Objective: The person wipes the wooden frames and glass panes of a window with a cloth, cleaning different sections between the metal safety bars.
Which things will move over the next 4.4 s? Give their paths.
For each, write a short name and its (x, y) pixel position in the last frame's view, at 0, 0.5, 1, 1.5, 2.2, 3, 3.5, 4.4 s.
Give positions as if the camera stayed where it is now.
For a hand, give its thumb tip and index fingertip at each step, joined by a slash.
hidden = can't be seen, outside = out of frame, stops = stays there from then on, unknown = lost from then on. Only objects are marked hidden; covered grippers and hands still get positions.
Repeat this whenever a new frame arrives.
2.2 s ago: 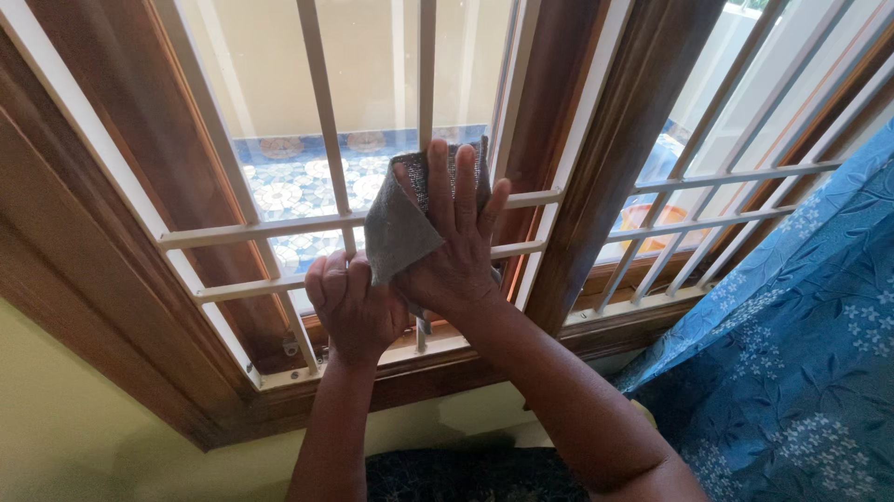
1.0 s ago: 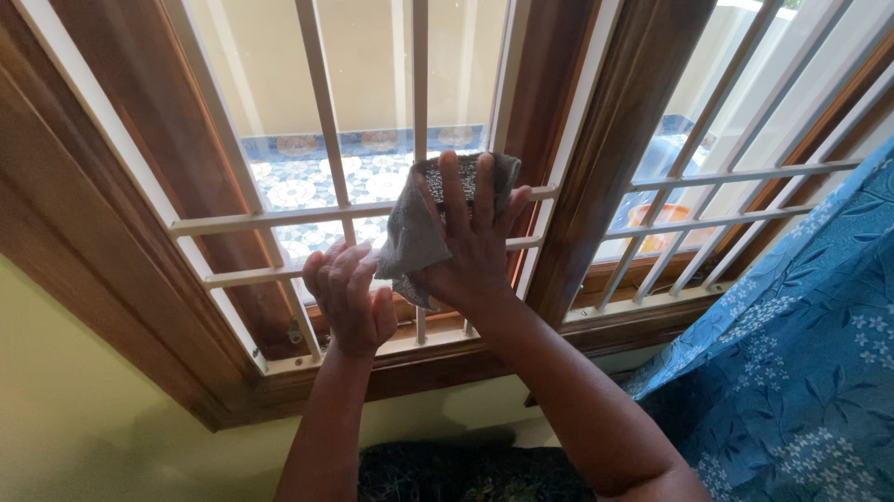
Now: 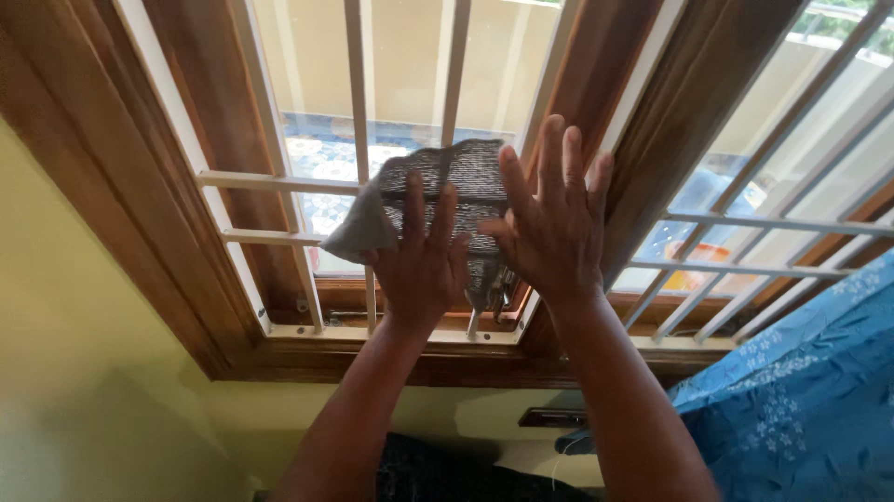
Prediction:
grey cleaning cloth: (426, 212) (251, 196) (346, 198) (432, 216) (257, 223) (302, 286) (305, 322) (386, 281)
left hand: (460, 231)/(444, 185) (310, 215)/(245, 166) (412, 217)/(363, 169) (482, 242)/(479, 198) (315, 241)/(276, 205) (330, 305)/(322, 285) (334, 340)/(330, 325) (370, 264)/(375, 253)
right hand: (486, 226)/(512, 144) (481, 223)/(529, 138) (489, 218)/(533, 140) (489, 214)/(532, 140) (483, 213)/(529, 141) (484, 211)/(532, 141) (491, 209)/(532, 142) (484, 206)/(528, 141)

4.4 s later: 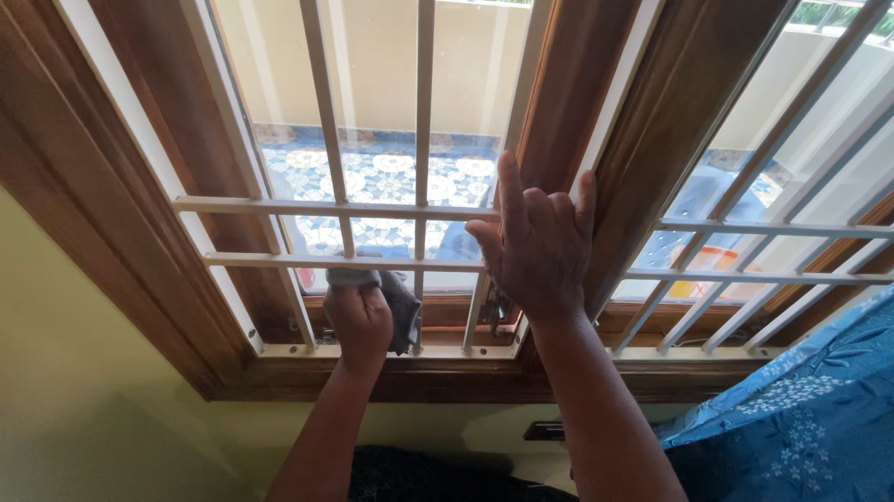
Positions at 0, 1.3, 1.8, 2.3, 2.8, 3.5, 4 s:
grey cleaning cloth: (380, 300) (405, 334) (437, 335) (431, 347) (406, 373) (481, 309) (471, 334)
left hand: (363, 283)/(367, 271) (414, 332)/(408, 313) (432, 318)/(431, 306) (429, 343)/(422, 322) (436, 389)/(433, 377) (490, 312)/(480, 298) (473, 349)/(475, 336)

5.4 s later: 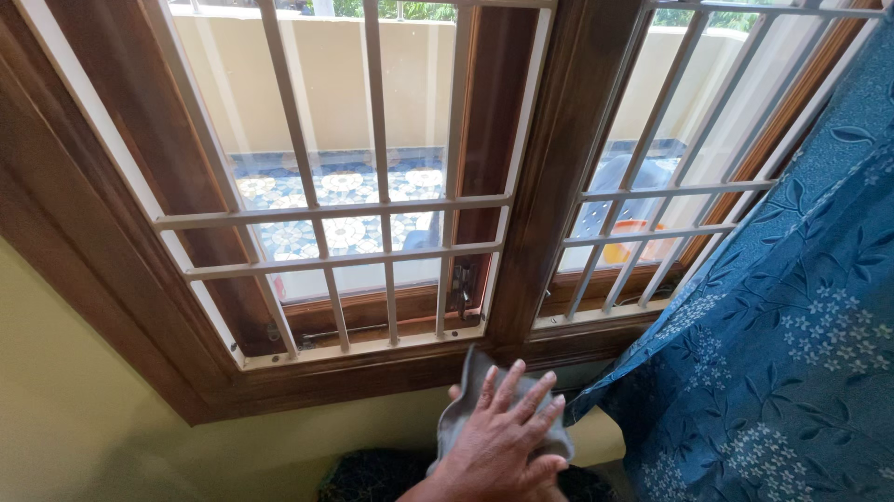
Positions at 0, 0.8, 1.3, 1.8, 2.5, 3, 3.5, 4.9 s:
grey cleaning cloth: (489, 416) (511, 310) (552, 131) (535, 114) (535, 247) (517, 328) (468, 381) (427, 375)
left hand: (562, 457)/(558, 401) (358, 309)/(329, 292) (348, 311)/(332, 303) (348, 311)/(329, 306) (347, 310)/(327, 304) (348, 313)/(329, 304) (353, 314)/(342, 308) (350, 323)/(337, 321)
right hand: (517, 366)/(504, 356) (487, 302)/(518, 276) (533, 129)/(595, 79) (522, 114)/(582, 64) (492, 254)/(525, 222) (476, 330)/(492, 307) (422, 394)/(438, 359) (386, 384)/(386, 361)

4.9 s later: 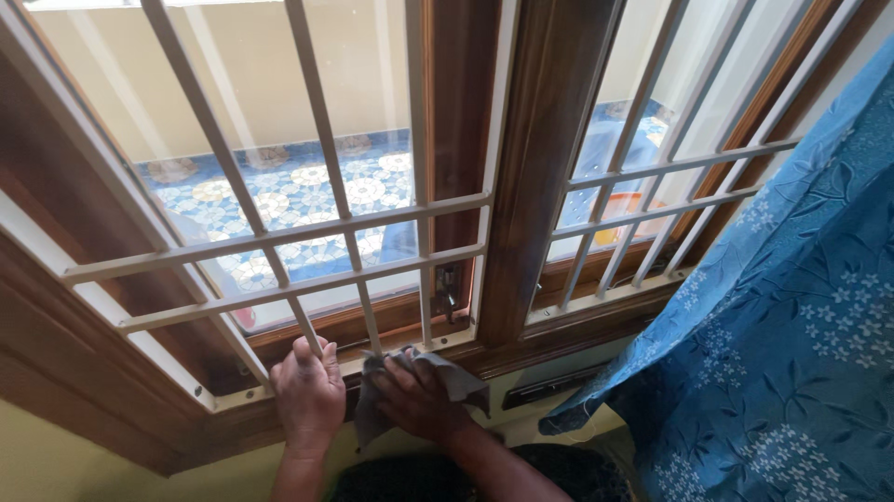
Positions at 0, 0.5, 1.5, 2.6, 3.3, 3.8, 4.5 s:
grey cleaning cloth: (422, 388) (484, 368) (673, 314) (582, 259) (570, 292) (569, 312) (633, 211)
right hand: (378, 402)/(376, 377) (458, 378)/(463, 354) (655, 298)/(663, 292) (613, 239)/(631, 225) (574, 263)/(569, 260) (553, 303)/(576, 286) (598, 207)/(617, 186)

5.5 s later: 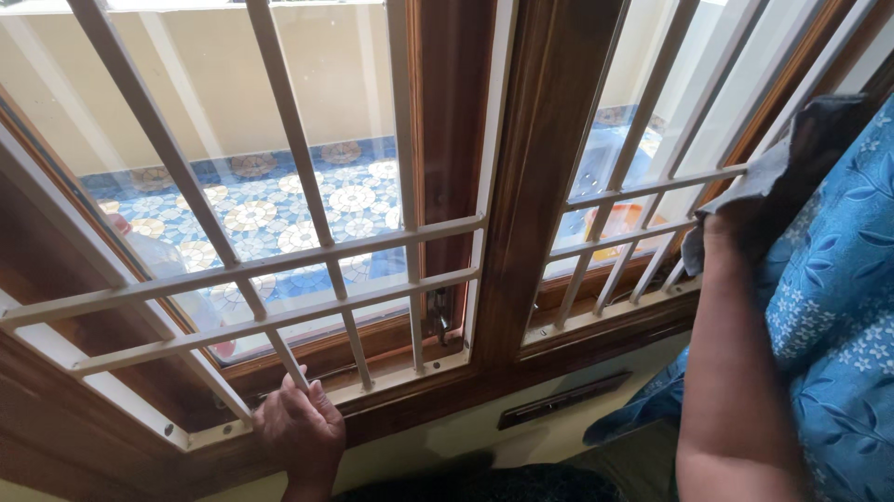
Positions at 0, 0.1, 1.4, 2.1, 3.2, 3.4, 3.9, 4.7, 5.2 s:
grey cleaning cloth: (775, 181) (770, 194) (651, 303) (619, 257) (602, 293) (600, 297) (605, 325) (565, 302) (569, 331)
right hand: (756, 164)/(812, 120) (744, 169)/(797, 136) (611, 291)/(637, 273) (609, 245)/(608, 246) (585, 286)/(589, 282) (583, 297)/(591, 283) (596, 334)/(597, 312) (542, 290)/(547, 282) (545, 338)/(561, 315)

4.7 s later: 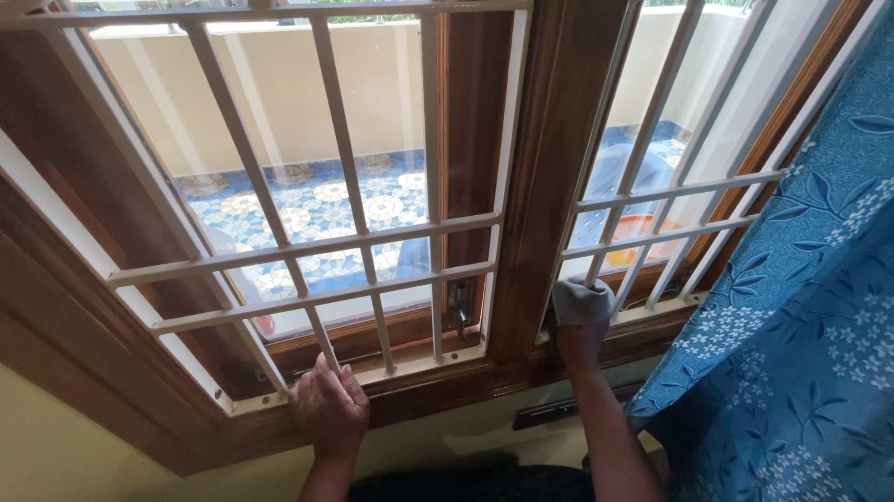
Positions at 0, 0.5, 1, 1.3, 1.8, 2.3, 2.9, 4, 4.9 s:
grey cleaning cloth: (581, 304) (584, 332) (523, 394) (462, 440) (416, 479) (301, 473) (169, 331) (460, 258) (338, 341)
left hand: (343, 366)/(324, 351) (344, 374)/(323, 356) (401, 414)/(363, 388) (439, 484)/(416, 438) (414, 489)/(425, 463) outside/(301, 489) (247, 282)/(136, 286) (518, 264)/(511, 218) (398, 329)/(360, 297)
right hand: (559, 292)/(564, 284) (559, 338)/(576, 316) (519, 402)/(520, 379) (470, 433)/(460, 416) outside (504, 335)/(526, 290) (503, 331)/(538, 293) (487, 340)/(537, 296) (488, 340)/(538, 300)

